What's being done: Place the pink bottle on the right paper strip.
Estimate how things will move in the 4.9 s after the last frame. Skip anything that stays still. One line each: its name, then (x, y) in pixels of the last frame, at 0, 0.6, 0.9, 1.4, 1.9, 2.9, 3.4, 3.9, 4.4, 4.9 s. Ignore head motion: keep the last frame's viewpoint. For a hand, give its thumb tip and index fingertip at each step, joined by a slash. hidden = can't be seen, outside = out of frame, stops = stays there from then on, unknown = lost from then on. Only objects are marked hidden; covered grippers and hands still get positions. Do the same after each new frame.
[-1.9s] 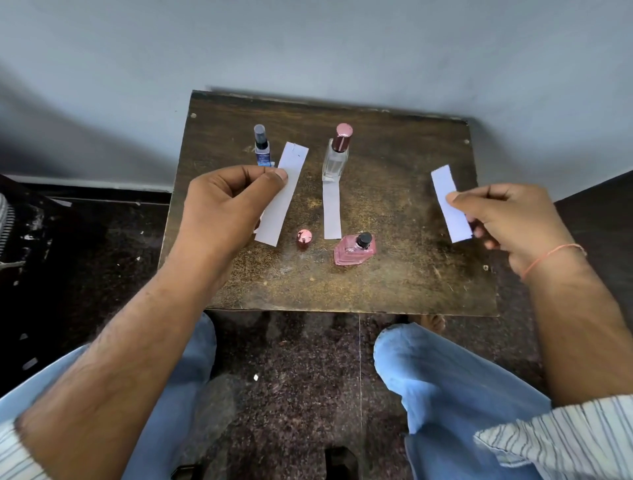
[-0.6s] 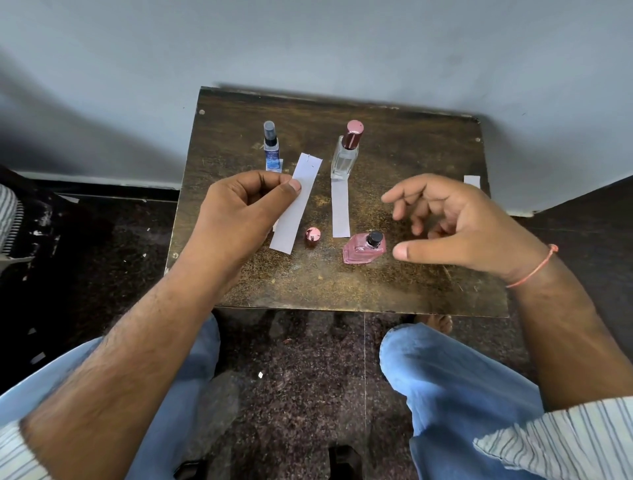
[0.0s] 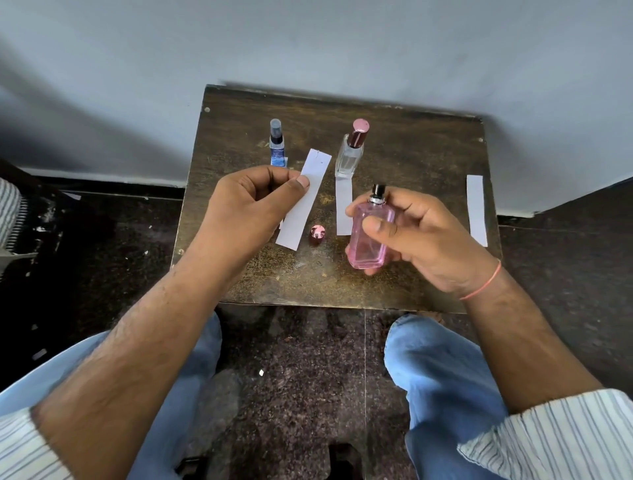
white paper strip: (304, 200) (321, 211) (353, 221) (355, 230) (348, 228) (356, 207) (377, 210) (409, 211) (414, 204) (416, 206)
pink perfume bottle: (371, 234) (389, 245) (404, 229) (432, 218) (424, 218) (416, 237) (425, 238) (451, 219) (451, 203) (451, 200)
left hand: (297, 184)/(304, 188) (318, 193)/(324, 199) (343, 208)/(348, 205) (346, 217)/(350, 210) (340, 214)/(343, 209) (338, 198)/(345, 199) (354, 201)/(361, 200) (347, 194)/(352, 193) (319, 209)/(321, 192) (317, 213)/(319, 194)
right hand: (366, 227)/(352, 215) (408, 182)/(360, 224) (409, 180)/(378, 204) (419, 188)/(406, 178) (408, 186)/(396, 186) (375, 221)/(377, 218) (381, 220)/(393, 210) (417, 216)/(420, 203) (416, 201)/(423, 198) (414, 200)/(422, 189)

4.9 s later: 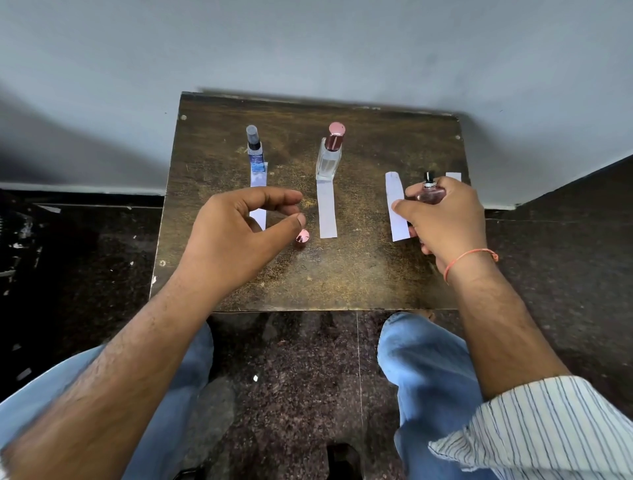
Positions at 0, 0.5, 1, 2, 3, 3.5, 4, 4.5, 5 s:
pink perfume bottle: (430, 199) (428, 198) (426, 197) (397, 203) (352, 232) (345, 225) (336, 227) (352, 216) (344, 230)
metallic pink bottle cap: (302, 238) (302, 238) (306, 230) (315, 215) (326, 214) (330, 197) (337, 192) (363, 173) (359, 190)
left hand: (297, 218)/(299, 198) (300, 222)/(302, 203) (305, 233)/(301, 208) (315, 225)/(312, 210) (318, 226)/(320, 208) (321, 235)/(318, 216) (321, 225)/(318, 210) (362, 254)/(350, 215) (338, 287)/(376, 219)
right hand: (395, 200)/(401, 188) (391, 198)/(402, 192) (388, 200)/(403, 196) (364, 208)/(385, 187) (320, 243)/(329, 225) (333, 250)/(341, 213) (343, 228)/(345, 200) (359, 216)/(368, 198) (352, 239)/(345, 204)

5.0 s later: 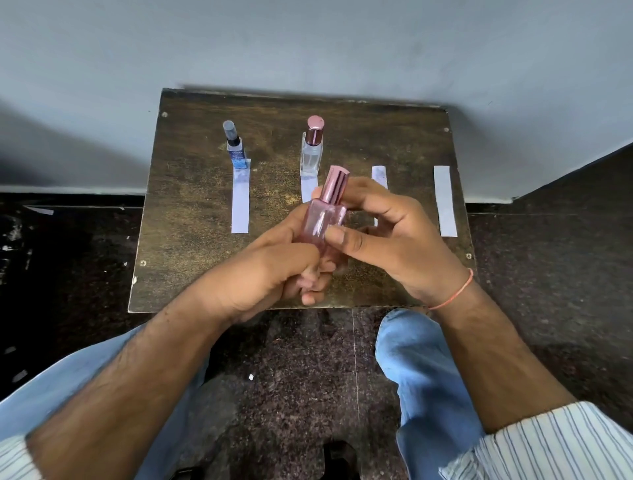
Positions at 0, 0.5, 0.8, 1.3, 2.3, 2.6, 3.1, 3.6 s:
pink perfume bottle: (321, 227) (375, 183) (401, 157) (392, 157) (384, 161) stops
metallic pink bottle cap: (334, 185) (397, 145) (424, 124) (409, 131) (401, 137) stops
left hand: (316, 285)/(355, 214) (323, 247)/(326, 197) (299, 237)/(304, 192) (287, 241)/(293, 209) (286, 241)/(295, 214) (298, 241)/(307, 215) (326, 247)/(337, 222) (338, 243)/(343, 212)
right hand: (330, 235)/(323, 199) (381, 188)/(385, 154) (410, 162)/(417, 127) (403, 164)/(405, 137) (396, 176)/(399, 132) (439, 186)/(436, 154) (448, 210)/(443, 177) (460, 195)/(462, 155)

